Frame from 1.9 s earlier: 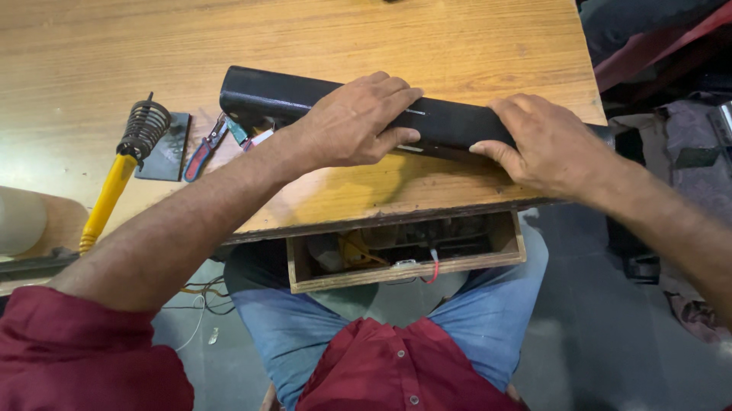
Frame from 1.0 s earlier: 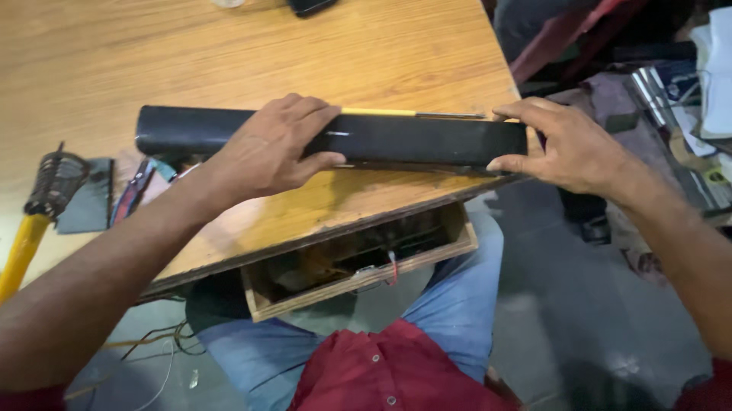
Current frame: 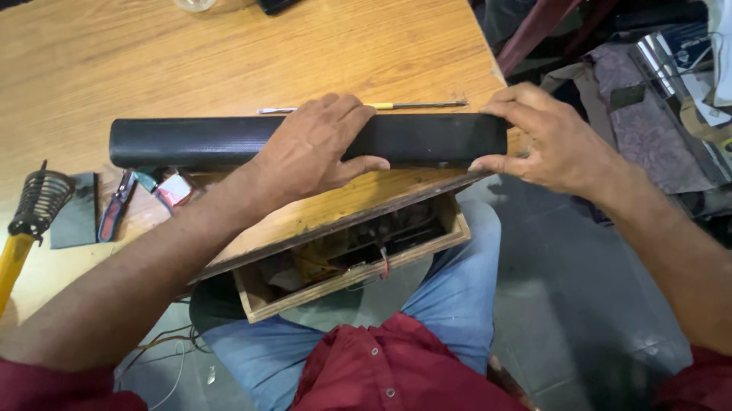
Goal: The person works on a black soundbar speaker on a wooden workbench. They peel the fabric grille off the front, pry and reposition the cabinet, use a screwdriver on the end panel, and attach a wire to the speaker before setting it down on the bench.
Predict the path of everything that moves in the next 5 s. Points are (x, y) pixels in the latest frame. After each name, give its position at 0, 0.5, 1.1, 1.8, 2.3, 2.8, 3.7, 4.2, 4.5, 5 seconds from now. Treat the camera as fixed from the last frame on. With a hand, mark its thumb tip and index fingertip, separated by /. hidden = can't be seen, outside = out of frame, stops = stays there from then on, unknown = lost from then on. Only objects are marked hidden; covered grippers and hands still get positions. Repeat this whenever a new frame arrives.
black soundbar speaker: (311, 142) (310, 140) (312, 137) (320, 139) (347, 133) (341, 124) (338, 124) (325, 131) stops
left hand: (384, 167)/(366, 113) (370, 167)/(349, 120) (372, 157)/(355, 112) (375, 161)/(357, 117) (368, 164)/(348, 125) (266, 159)/(252, 118) (152, 148)/(152, 114) (153, 151)/(153, 105) (154, 154)/(155, 107) (114, 83)/(75, 28)
right hand: (481, 171)/(485, 109) (484, 167)/(483, 109) (488, 159)/(488, 102) (480, 166)/(477, 109) (486, 146)/(489, 106) (493, 137)/(488, 94) (481, 150)/(473, 92) (360, 152)/(362, 96) (338, 158)/(342, 102) (338, 155)/(337, 103)

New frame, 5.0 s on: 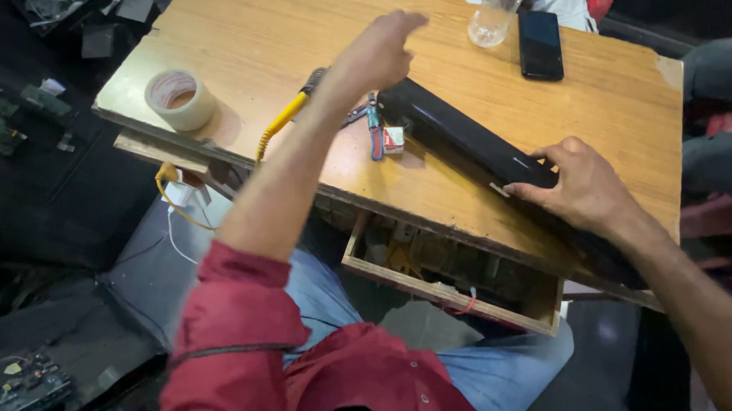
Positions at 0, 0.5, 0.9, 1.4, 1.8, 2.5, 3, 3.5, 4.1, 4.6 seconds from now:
black soundbar speaker: (515, 170) (510, 166) (500, 162) (487, 151) (489, 153) (493, 159) (496, 159) (498, 160) (501, 162) (503, 164)
left hand: (414, 51)/(427, 10) (382, 101)/(375, 82) (387, 98)/(386, 87) (384, 93)/(381, 83) (385, 92)/(382, 83) (385, 91)/(382, 87) (387, 91)/(385, 91) (406, 97)/(389, 69) (406, 101)/(391, 65) (408, 102)/(394, 65)
right hand: (514, 192)/(537, 159) (493, 173)/(520, 125) (410, 109)/(429, 79) (400, 100)/(412, 79) (405, 101)/(416, 72) (412, 111)/(421, 83) (419, 116)/(434, 96) (425, 123)/(436, 96) (432, 129)/(445, 109) (430, 133)/(452, 113)

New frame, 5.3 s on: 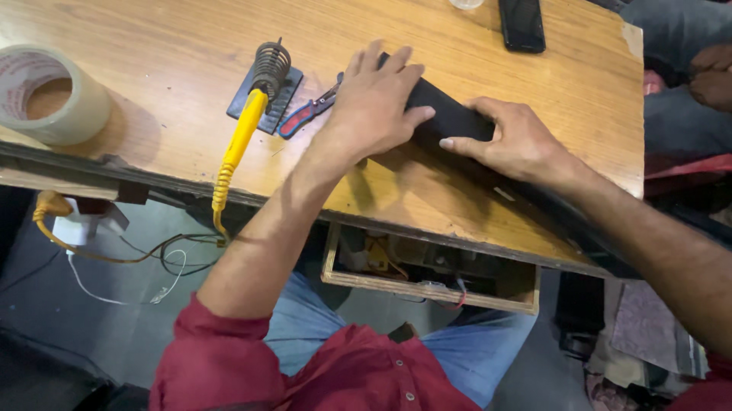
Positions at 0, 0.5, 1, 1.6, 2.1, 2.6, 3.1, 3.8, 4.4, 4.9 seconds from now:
black soundbar speaker: (517, 174) (515, 177) (514, 178) (516, 173) (515, 172) (513, 175) (507, 169) (504, 166) stops
left hand: (427, 111)/(419, 63) (444, 132)/(445, 90) (438, 133)/(443, 92) (478, 163)/(477, 117) (481, 163)/(479, 121) (508, 187)/(500, 143) (541, 209)/(530, 165) (548, 216)/(529, 171) (561, 232)/(536, 178) (587, 245)/(564, 196)
right hand: (444, 148)/(462, 113) (468, 165)/(481, 128) (463, 166)/(481, 125) (495, 181)/(507, 152) (519, 200)/(536, 172) (537, 221)/(545, 172) (547, 223)/(564, 179) (567, 239)/(580, 199) (606, 273)/(617, 226) (603, 268)/(609, 227)

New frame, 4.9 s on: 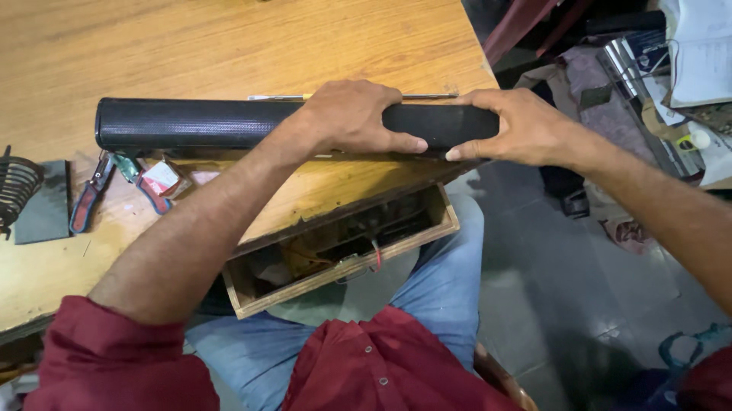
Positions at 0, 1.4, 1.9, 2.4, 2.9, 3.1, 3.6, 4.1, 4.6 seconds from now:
black soundbar speaker: (307, 127) (312, 131) (322, 130) (332, 132) (343, 124) (343, 120) (346, 118) (342, 113) (340, 114)
left hand: (420, 151)/(393, 110) (446, 154)/(420, 113) (451, 152)/(450, 97) (472, 158)/(460, 97) (491, 156)/(492, 103) (484, 157)/(492, 104) (475, 160)/(481, 106) (489, 164)/(487, 111) (480, 168)/(479, 113)
right hand: (457, 161)/(455, 111) (505, 137)/(481, 111) (515, 139)/(487, 108) (494, 161)/(491, 108) (485, 169)/(491, 108) (481, 170)/(492, 109) (480, 176)/(494, 115) (474, 175)/(486, 118) (468, 180)/(489, 119)

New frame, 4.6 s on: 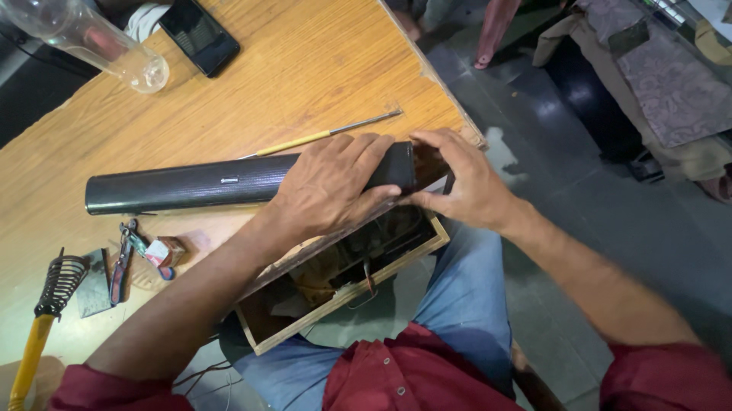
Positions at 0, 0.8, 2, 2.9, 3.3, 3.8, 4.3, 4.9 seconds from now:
black soundbar speaker: (242, 180) (206, 200) (192, 207) (185, 206) (188, 206) (182, 210) (187, 211) (194, 213)
yellow-handled screwdriver: (295, 143) (295, 143) (295, 143) (295, 143) (295, 143) (295, 143) (299, 142) (342, 138)
left hand: (398, 195)/(387, 138) (374, 230)/(346, 179) (341, 247)/(329, 184) (332, 247)/(326, 189) (330, 247)/(328, 191) (356, 251)/(342, 188) (365, 254)/(348, 191) (367, 256)/(350, 192)
right hand: (408, 202)/(411, 137) (368, 236)/(384, 180) (357, 243)/(354, 187) (361, 239)/(354, 184) (368, 247)/(375, 207) (383, 224)/(379, 188) (337, 140)/(341, 129) (395, 165)/(371, 139)

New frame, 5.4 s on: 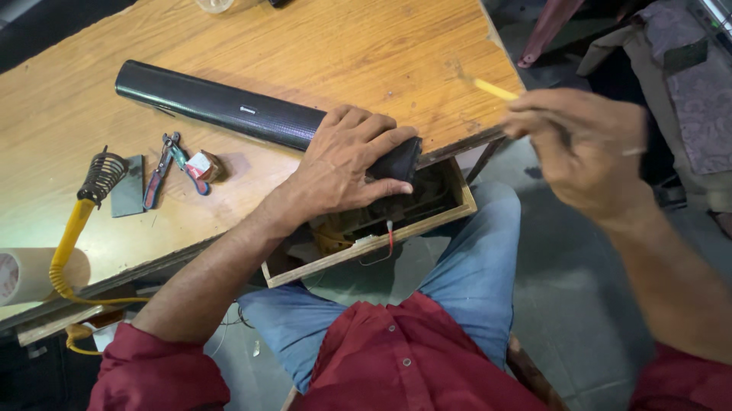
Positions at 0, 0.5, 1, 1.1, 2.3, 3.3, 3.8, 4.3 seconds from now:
black soundbar speaker: (256, 115) (253, 117) (251, 118) (250, 117) (245, 116) (240, 114) (241, 112) (230, 116)
yellow-handled screwdriver: (506, 95) (572, 140) (528, 147) (519, 150) (498, 151) (416, 122) (474, 159) (478, 152)
left hand: (409, 194)/(411, 130) (410, 195)/(410, 132) (408, 194)/(410, 131) (407, 194)/(409, 131) (399, 193)/(410, 129) (395, 194)/(418, 133) (380, 180)/(412, 127) (377, 124)/(387, 79)
right hand: (529, 113)/(519, 102) (707, 139)/(653, 135) (627, 150)/(606, 129) (621, 152)/(592, 125) (595, 143)/(563, 116) (502, 98)/(459, 76) (597, 157)/(522, 144) (593, 166)/(555, 135)

